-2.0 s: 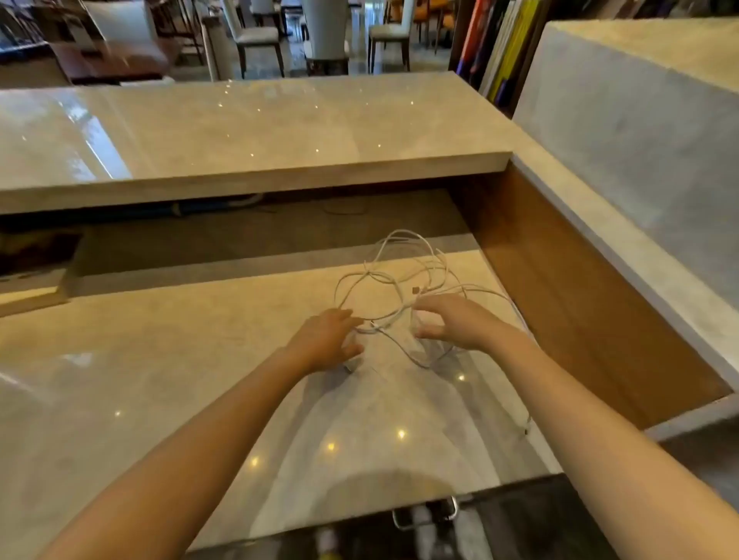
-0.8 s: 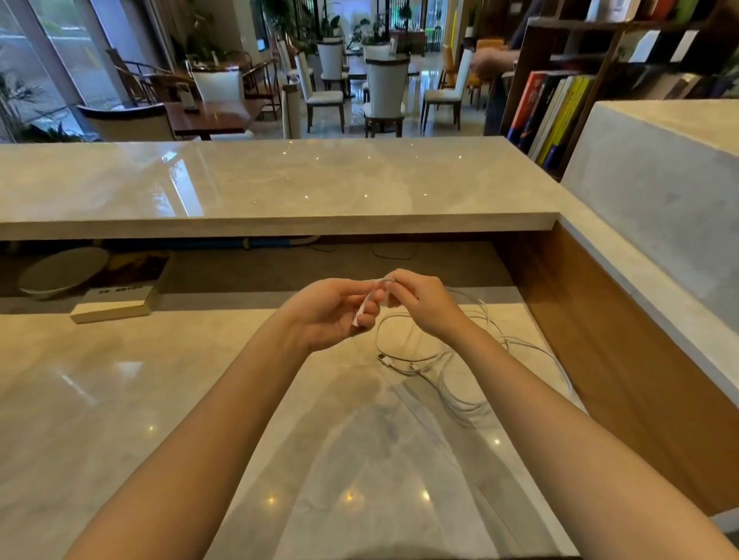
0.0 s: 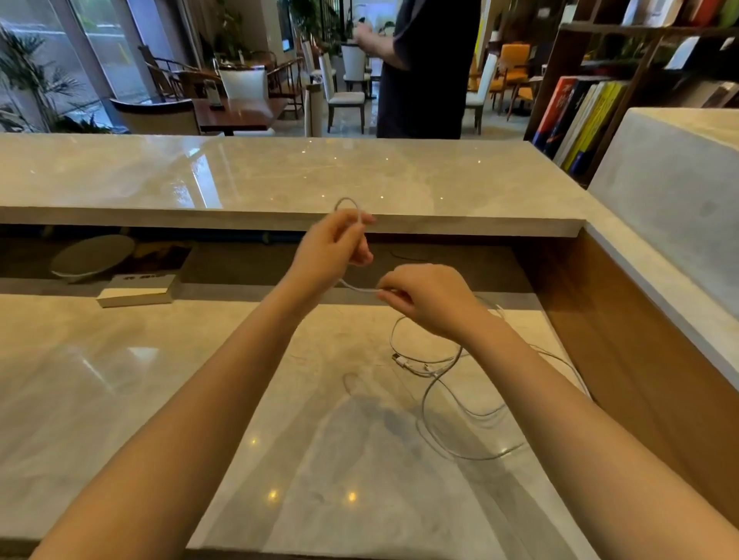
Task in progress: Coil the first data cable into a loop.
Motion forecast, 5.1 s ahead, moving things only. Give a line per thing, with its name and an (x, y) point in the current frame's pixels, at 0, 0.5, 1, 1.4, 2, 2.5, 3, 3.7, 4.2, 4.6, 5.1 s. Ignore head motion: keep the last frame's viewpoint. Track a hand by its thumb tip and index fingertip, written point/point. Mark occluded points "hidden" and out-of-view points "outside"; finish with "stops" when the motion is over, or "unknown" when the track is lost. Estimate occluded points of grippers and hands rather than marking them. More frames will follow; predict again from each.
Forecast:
white data cable: (364, 289) (397, 246) (368, 240) (391, 255) (400, 259) (410, 265) (358, 214) (400, 291) (396, 302) (392, 320) (369, 311)
left hand: (359, 224)/(373, 220) (373, 240)/(387, 259) (309, 196)/(327, 186) (389, 256)/(398, 268) (375, 227)/(385, 241) (377, 242)/(389, 250) (311, 190)/(323, 193) (382, 243)/(392, 266) (390, 281)/(392, 288) (392, 291)/(396, 300) (350, 272)/(356, 289)
right hand: (376, 287)/(376, 288) (407, 230)/(414, 246) (449, 303)/(446, 319) (402, 257)/(395, 251) (415, 235)/(395, 251) (421, 241)/(420, 266) (461, 270)/(453, 284) (379, 260)/(377, 243) (421, 266)/(412, 256) (399, 286)/(396, 293) (414, 320)/(419, 329)

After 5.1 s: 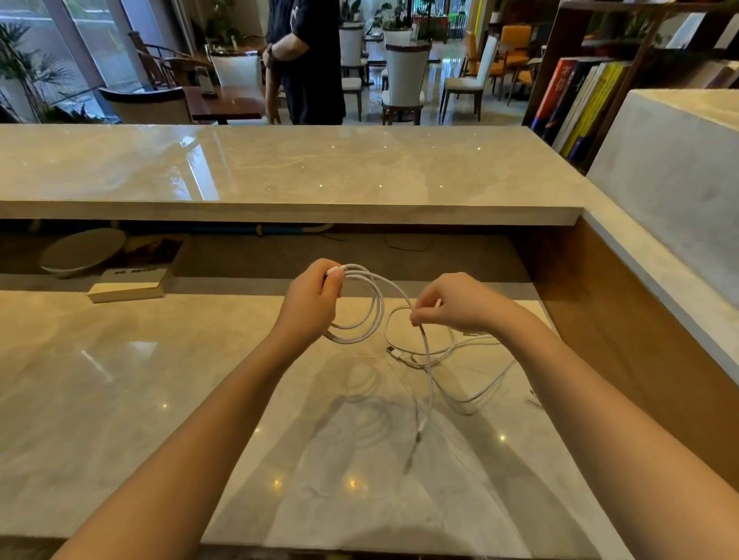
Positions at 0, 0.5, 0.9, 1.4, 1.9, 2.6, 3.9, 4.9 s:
white data cable: (359, 305) (373, 300) (376, 301) (378, 308) (386, 305) (377, 295) (370, 291) (393, 294)
left hand: (339, 264)/(346, 282) (350, 268)/(362, 278) (355, 268)/(363, 277) (362, 280)/(365, 288) (361, 286)/(377, 295) (351, 286)/(365, 283) (344, 271)/(357, 270) (366, 287)/(382, 284)
right hand: (406, 313)/(411, 322) (397, 283)/(377, 297) (375, 299)/(369, 300) (386, 303)/(391, 313) (404, 315)/(410, 318) (406, 305)/(398, 308) (433, 299)/(428, 312) (407, 304)/(408, 303)

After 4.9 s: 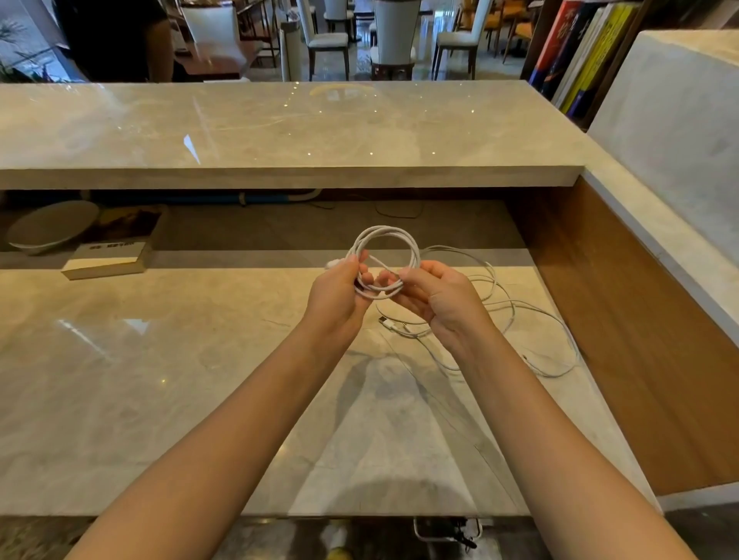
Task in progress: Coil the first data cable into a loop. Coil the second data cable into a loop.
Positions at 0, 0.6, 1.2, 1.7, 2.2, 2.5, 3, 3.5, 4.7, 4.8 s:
white data cable: (383, 262) (387, 274) (394, 278) (396, 287) (396, 283) (398, 277) (357, 320) (336, 352) (344, 349) (341, 354)
white data cable: (508, 307) (508, 307) (508, 307) (508, 307) (508, 307) (508, 307) (508, 307) (508, 307) (437, 309) (437, 307)
left hand: (355, 256)/(371, 252) (369, 264)/(379, 256) (380, 270)/(388, 265) (379, 271)/(378, 243) (367, 267)/(394, 278) (371, 252)/(400, 269) (337, 290)/(352, 305) (327, 320)/(332, 339) (341, 340)/(339, 316) (357, 330)/(358, 305)
right hand: (398, 272)/(399, 271) (401, 298)/(402, 288) (409, 247)/(398, 268) (408, 256)/(398, 280) (412, 250)/(402, 272) (414, 240)/(397, 250) (376, 293)/(364, 303) (360, 356)/(350, 353) (418, 333)/(410, 333) (414, 330)/(407, 325)

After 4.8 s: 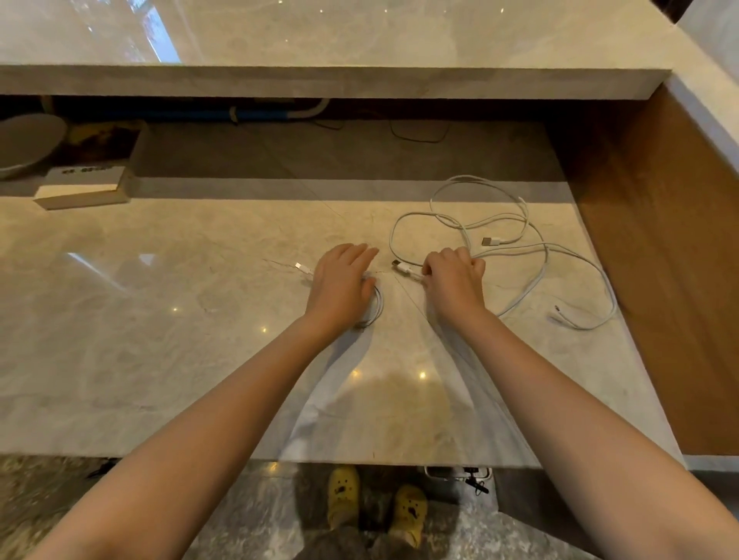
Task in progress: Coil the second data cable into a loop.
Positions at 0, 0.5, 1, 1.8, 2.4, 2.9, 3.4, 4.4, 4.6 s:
white data cable: (473, 253) (473, 246) (492, 157) (471, 127) (461, 65) (503, 17) outside (408, 105) (433, 134)
left hand: (371, 273)/(373, 245) (426, 178)/(425, 205) (368, 31)/(384, 44) outside (408, 105)/(420, 124) (402, 38)/(427, 70) outside (373, 110)/(403, 154) (390, 85)/(420, 144)
right hand: (434, 274)/(426, 269) (428, 175)/(424, 178) (451, 182)/(439, 203) (413, 178)/(413, 169) (402, 156)/(409, 156) outside/(476, 59) (462, 170)/(442, 187) (455, 65)/(448, 66) (453, 80)/(443, 99)

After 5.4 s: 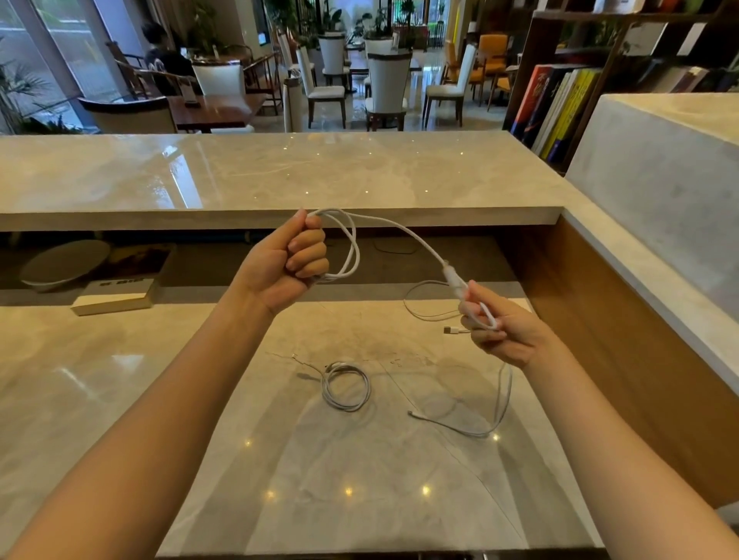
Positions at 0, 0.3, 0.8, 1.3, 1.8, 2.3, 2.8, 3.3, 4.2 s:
white data cable: (349, 240) (353, 244) (381, 255) (392, 255) (390, 258) (349, 248) (361, 260) (378, 267) (376, 287)
left hand: (305, 213)/(311, 225) (302, 217)/(311, 228) (344, 243)/(361, 258) (360, 255)/(374, 270) (362, 253)/(373, 267) (322, 241)/(337, 251) (346, 246)/(361, 231) (349, 243)/(383, 252) (358, 248)/(369, 264)
right hand: (462, 285)/(459, 299) (446, 293)/(436, 297) (407, 268)/(379, 273) (404, 268)/(395, 262) (389, 300)/(389, 295) (411, 296)/(397, 307) (431, 358)/(426, 358) (405, 282)/(397, 295) (412, 313)/(407, 304)

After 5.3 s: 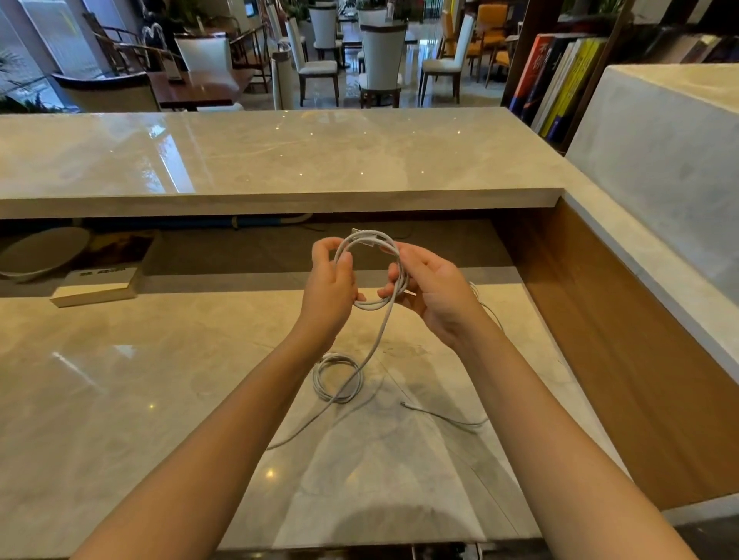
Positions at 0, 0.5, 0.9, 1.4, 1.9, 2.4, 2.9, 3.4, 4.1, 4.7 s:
white data cable: (372, 271) (373, 276) (375, 279) (378, 292) (381, 293) (376, 278) (383, 276) (376, 268) (404, 264) (398, 283)
left hand: (343, 250)/(347, 239) (351, 245)/(366, 254) (353, 242)/(368, 260) (362, 248)/(379, 264) (357, 264)/(376, 267) (349, 243)/(372, 255) (351, 249)/(377, 254) (341, 242)/(363, 250) (370, 244)/(390, 251) (368, 264)/(382, 267)
right hand: (399, 250)/(379, 250) (394, 252)/(374, 260) (390, 255)/(377, 239) (391, 259)/(383, 250) (399, 264)/(392, 259) (392, 277)/(380, 269) (408, 257)/(390, 261) (396, 275)/(388, 294) (416, 263)/(411, 258) (406, 285)/(397, 279)

